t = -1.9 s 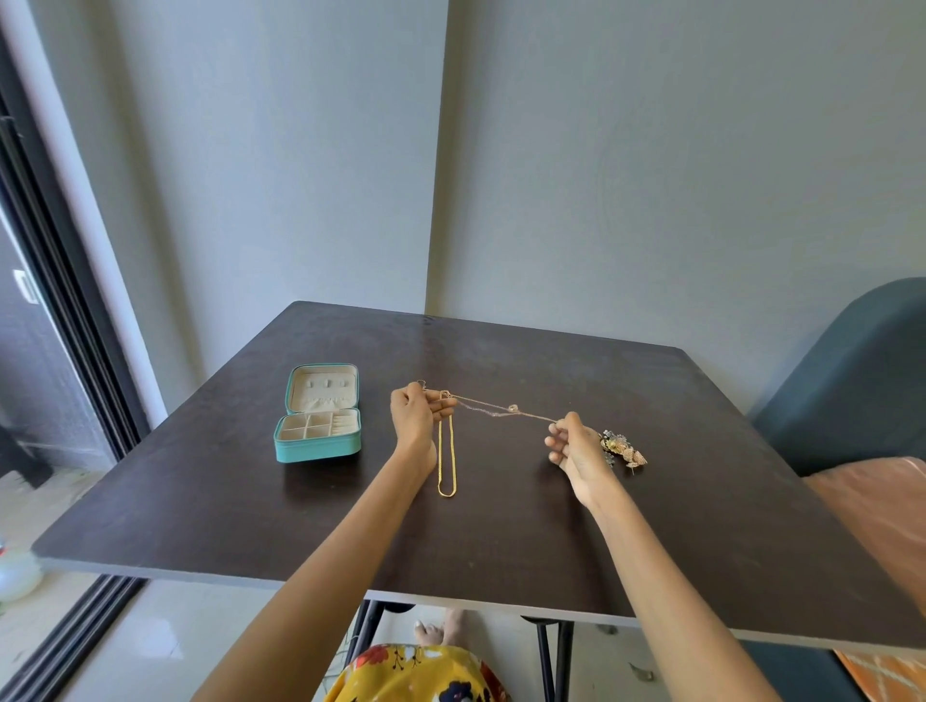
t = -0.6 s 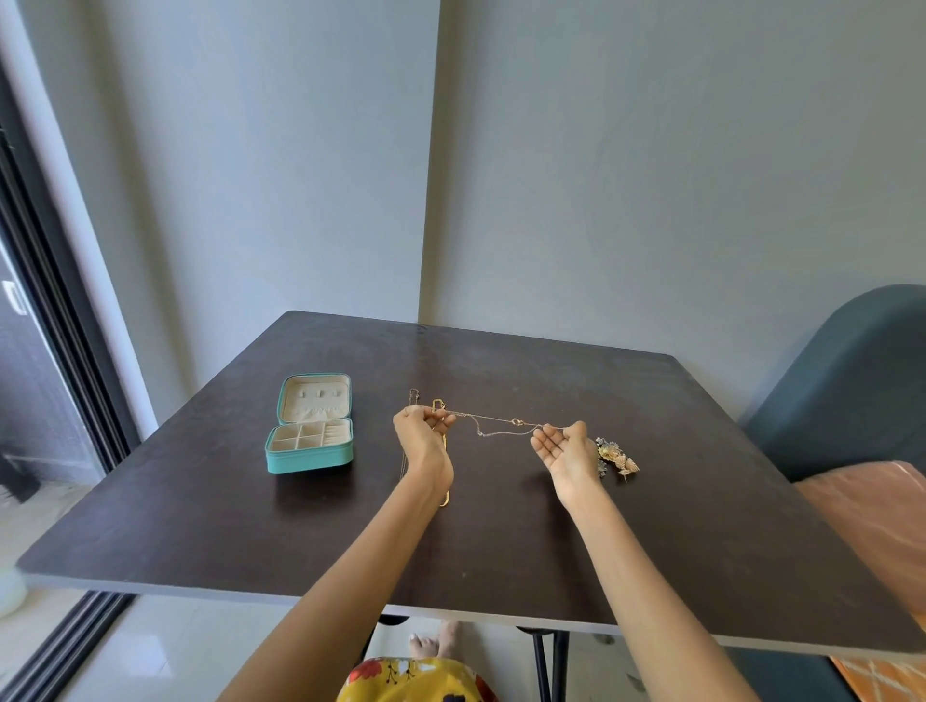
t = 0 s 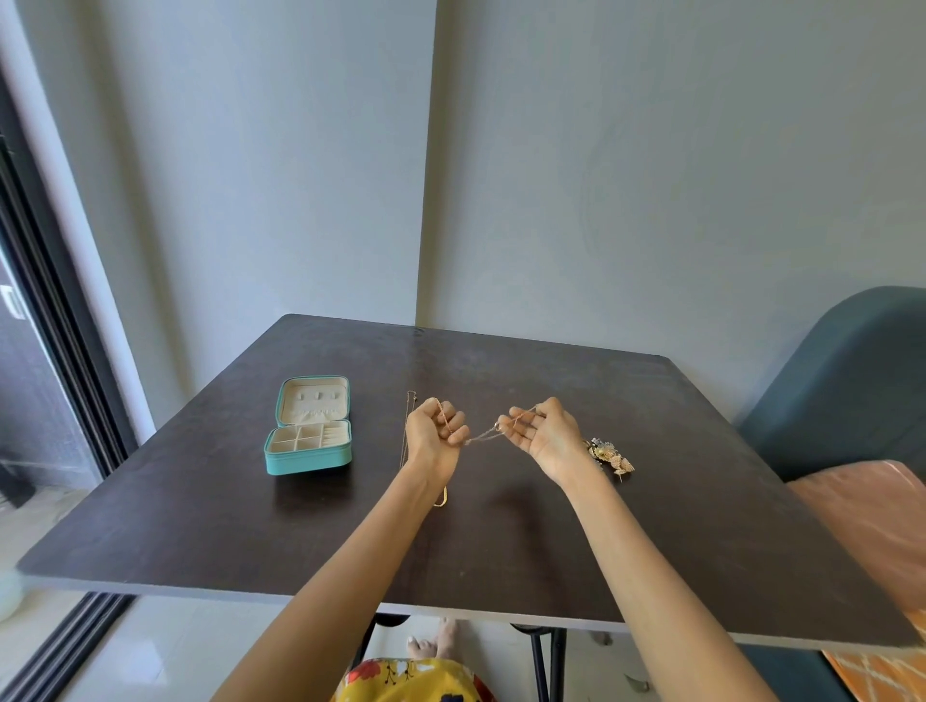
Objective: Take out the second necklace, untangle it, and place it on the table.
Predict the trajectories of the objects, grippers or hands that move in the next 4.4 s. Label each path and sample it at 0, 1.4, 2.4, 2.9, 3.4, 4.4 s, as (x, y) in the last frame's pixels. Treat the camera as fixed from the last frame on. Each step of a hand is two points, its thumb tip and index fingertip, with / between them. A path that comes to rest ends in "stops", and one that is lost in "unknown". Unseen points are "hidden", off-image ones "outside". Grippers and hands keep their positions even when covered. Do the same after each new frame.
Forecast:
thin rose-gold necklace with ring pendant: (485, 434) (499, 422) (488, 420) (486, 433) (500, 406) (497, 397)
left hand: (444, 420)/(431, 418) (438, 373)/(445, 389) (435, 387)/(432, 409) (451, 381)/(451, 409) (447, 387)/(452, 393) (497, 288)/(496, 319)
right hand: (536, 413)/(532, 411) (550, 360)/(555, 369) (548, 339)/(555, 357) (531, 354)/(540, 362) (540, 332)/(542, 341) (517, 270)/(516, 299)

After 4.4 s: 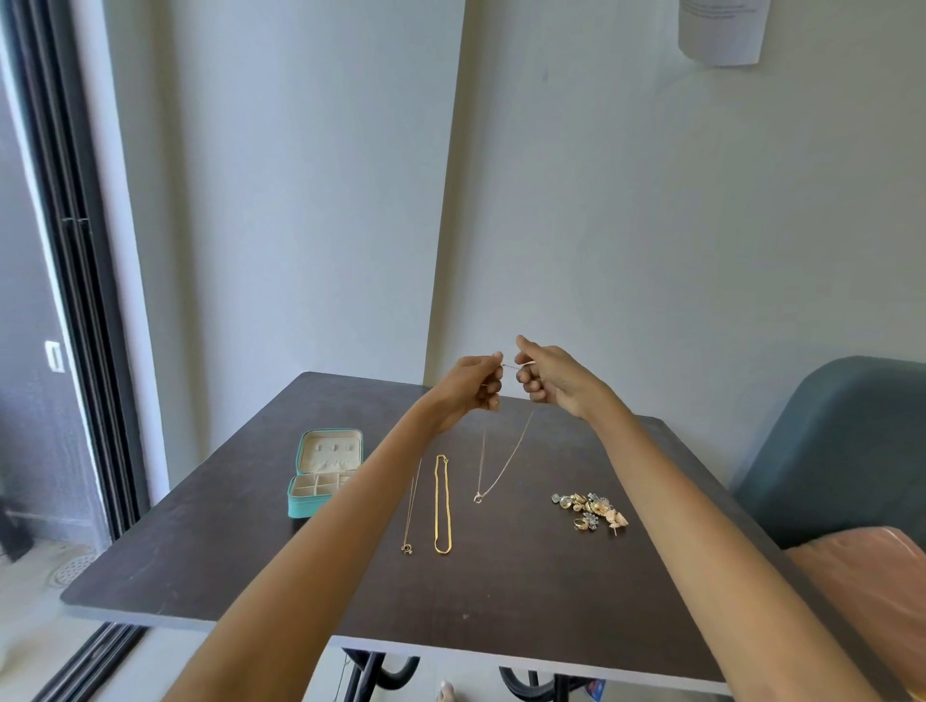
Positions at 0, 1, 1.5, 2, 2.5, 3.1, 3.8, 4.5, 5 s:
thin rose-gold necklace with ring pendant: (499, 449) (511, 462) (518, 547) (502, 528) (498, 510) (494, 497) (494, 490) (491, 495) (486, 501)
left hand: (500, 353)/(498, 380) (486, 377)/(485, 397) (484, 448)/(483, 471) (481, 455)/(485, 473) (481, 455)/(479, 466) (470, 457)/(463, 451) (478, 444)/(482, 449) (473, 443)/(478, 447) (470, 438)/(483, 442)
right hand: (516, 338)/(516, 363) (544, 369)/(562, 397) (543, 433)/(565, 464) (523, 452)/(533, 472) (507, 454)/(512, 468) (507, 453)/(512, 469) (494, 490)/(517, 497) (491, 544)/(517, 545) (489, 528)/(518, 537)

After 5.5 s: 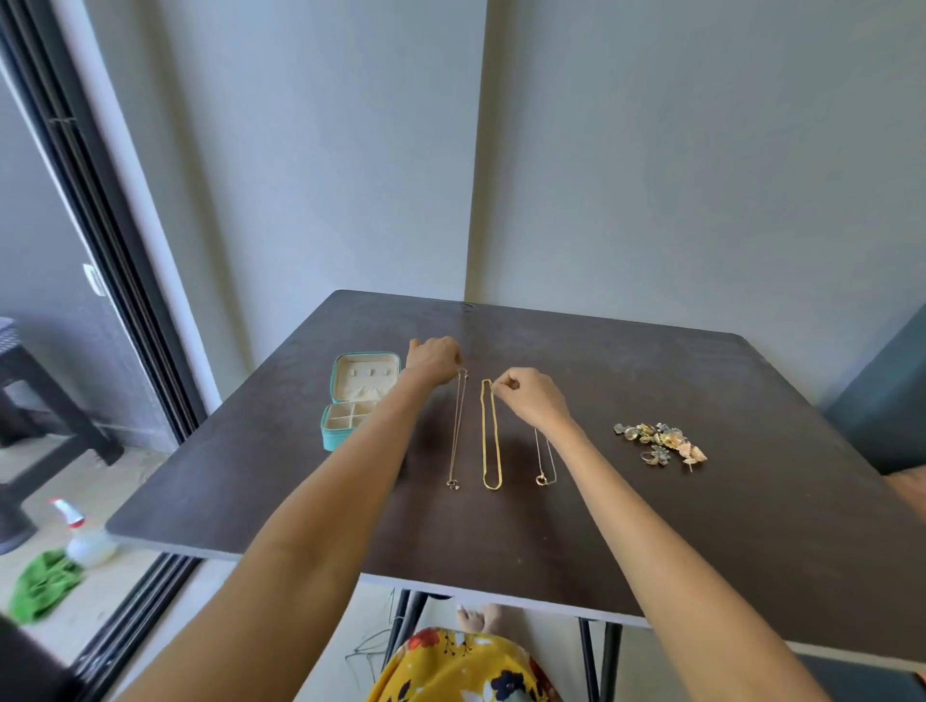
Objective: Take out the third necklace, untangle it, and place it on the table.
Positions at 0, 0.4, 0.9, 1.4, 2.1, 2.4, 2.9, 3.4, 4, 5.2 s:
thin dark-gold necklace with small charm: (457, 430) (458, 432) (458, 433) (461, 422) (514, 366) (485, 350) (506, 396) (523, 383) (472, 352) (508, 377)
left hand: (452, 365)/(459, 361) (455, 363)/(456, 358) (476, 359)/(470, 367) (475, 326)/(479, 339) (473, 269)/(463, 298) (438, 263)/(444, 274) (493, 306)/(516, 318) (502, 318)/(511, 337) (457, 310)/(485, 306) (496, 315)/(530, 362)
right hand: (494, 383)/(492, 391) (489, 364)/(478, 366) (482, 363)/(470, 364) (493, 350)/(490, 358) (575, 304)/(580, 311) (545, 356)/(543, 360) (507, 330)/(506, 327) (515, 318)/(519, 312) (504, 387)/(485, 384) (525, 346)/(501, 355)

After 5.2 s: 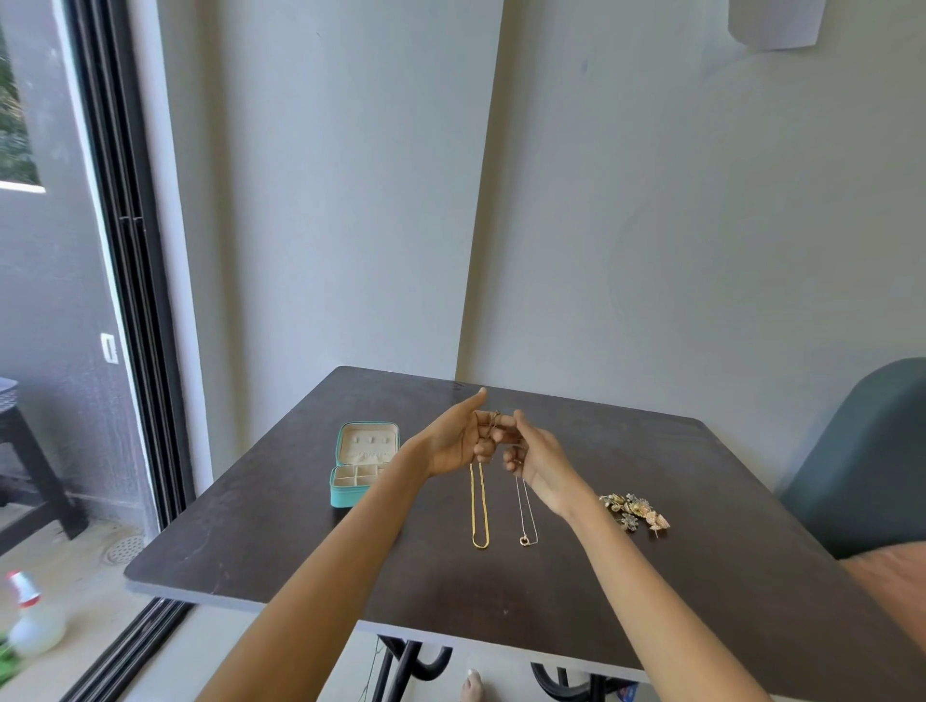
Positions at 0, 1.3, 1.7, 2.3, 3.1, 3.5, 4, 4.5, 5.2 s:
thin dark-gold necklace with small charm: (498, 439) (511, 420) (496, 422) (482, 414) (491, 413) (485, 419) (476, 421) (458, 428) (386, 471)
teal jewelry box: (363, 466) (363, 466) (363, 466) (363, 466) (363, 466) (363, 466) (363, 466) (374, 474) (385, 490)
left hand: (488, 390)/(515, 429) (495, 407)/(501, 397) (502, 399)/(509, 388) (487, 389)/(488, 380) (482, 391)/(476, 383) (461, 388)/(457, 385) (338, 441)/(322, 444) (354, 460)/(350, 464) (367, 462)/(375, 464)
right hand: (511, 416)/(491, 423) (518, 442)/(517, 442) (522, 407)/(508, 402) (493, 395)/(489, 383) (492, 398)/(490, 399) (487, 397)/(484, 402) (480, 397)/(477, 402) (463, 404)/(458, 405) (385, 443)/(386, 444)

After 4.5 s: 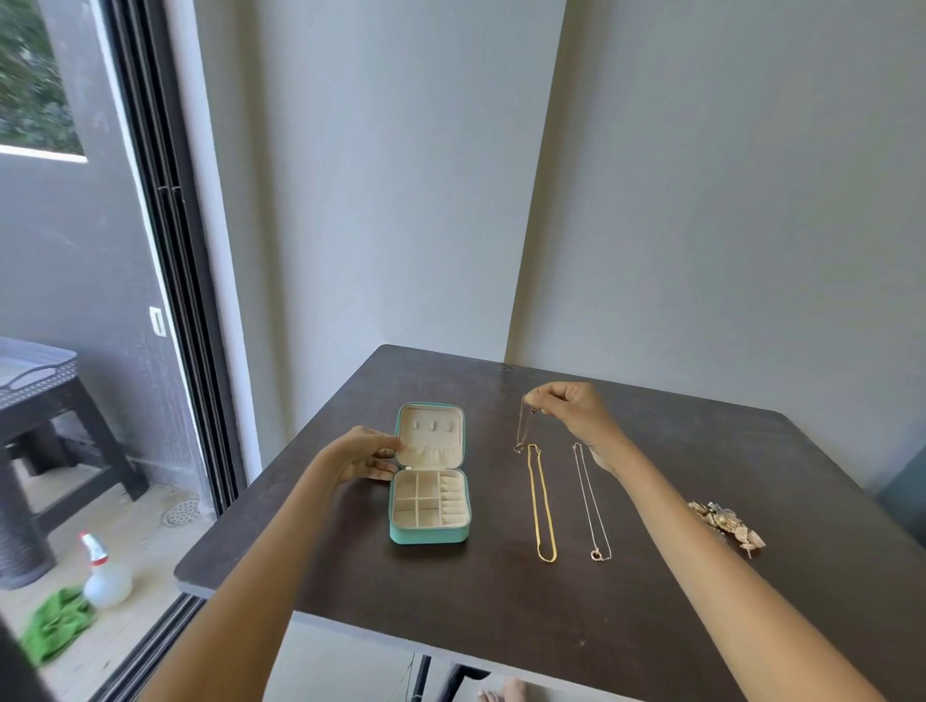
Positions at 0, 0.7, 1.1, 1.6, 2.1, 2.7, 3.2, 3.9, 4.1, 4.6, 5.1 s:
thin dark-gold necklace with small charm: (522, 427) (444, 469) (442, 465) (439, 457) (438, 460) (441, 457) (439, 458) (429, 453) stops
teal jewelry box: (430, 475) (443, 499) (443, 497) (438, 499) (434, 499) (436, 501) (436, 498) (432, 491) stops
left hand: (405, 454)/(400, 457) (421, 459)/(429, 460) (421, 462)/(427, 461) (420, 463)/(429, 461) (419, 462)/(427, 458) (419, 465)/(429, 459) (418, 464)/(426, 459) (410, 459)/(419, 450) stops
right hand: (528, 399)/(523, 401) (441, 440)/(442, 441) (436, 424)/(439, 434) (452, 439)/(445, 439) (451, 435)/(452, 440) (452, 434)/(448, 434) (442, 432)/(442, 430) (440, 464)/(442, 464) (438, 474)/(428, 466) (434, 493)/(422, 476) (433, 496)/(423, 482)

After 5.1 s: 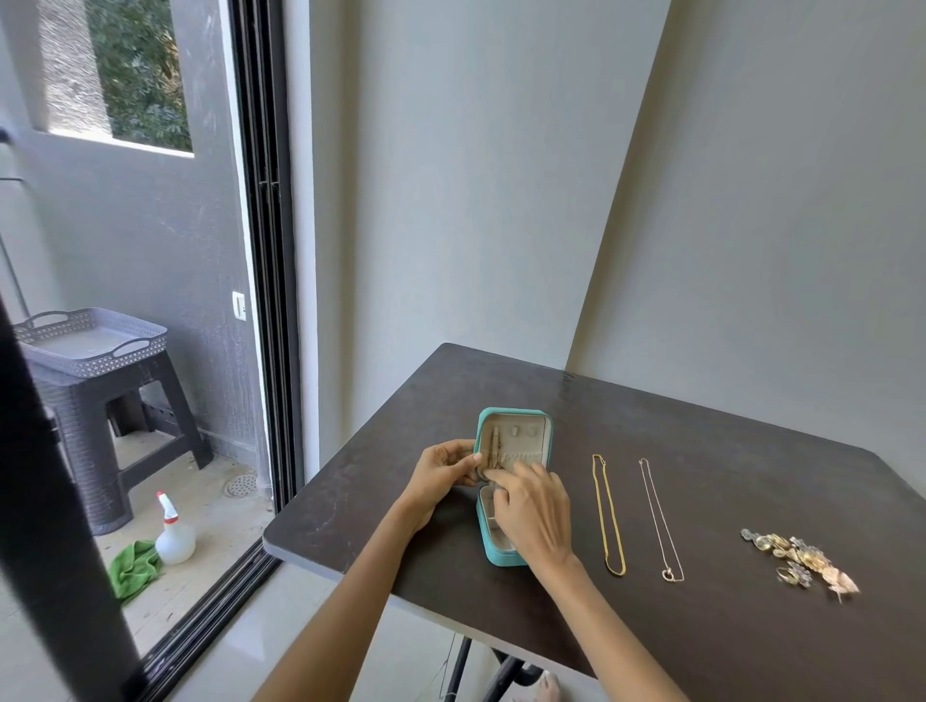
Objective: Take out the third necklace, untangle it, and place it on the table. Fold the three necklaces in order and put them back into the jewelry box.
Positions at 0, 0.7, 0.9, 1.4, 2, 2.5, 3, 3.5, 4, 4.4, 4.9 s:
thick yellow-gold chain: (606, 514) (606, 514) (606, 514) (606, 514) (606, 514) (606, 514) (606, 514) (606, 514) (606, 514) (606, 514) (631, 508)
left hand: (481, 455)/(490, 448) (481, 454)/(490, 448) (480, 454)/(489, 448) (480, 454)/(490, 448) (484, 453)/(484, 449) (483, 453)/(483, 449) (475, 458)/(477, 447) (480, 463)/(486, 456) (586, 426)/(596, 424) (592, 443)/(595, 441) (610, 446)/(605, 453)
right hand: (502, 494)/(492, 480) (518, 480)/(512, 465) (509, 482)/(501, 464) (509, 482)/(498, 465) (529, 475)/(505, 447) (527, 481)/(503, 456) (551, 494)/(549, 470) (554, 485)/(556, 470) (625, 464)/(613, 466) (616, 457)/(607, 462) (614, 453)/(612, 469)

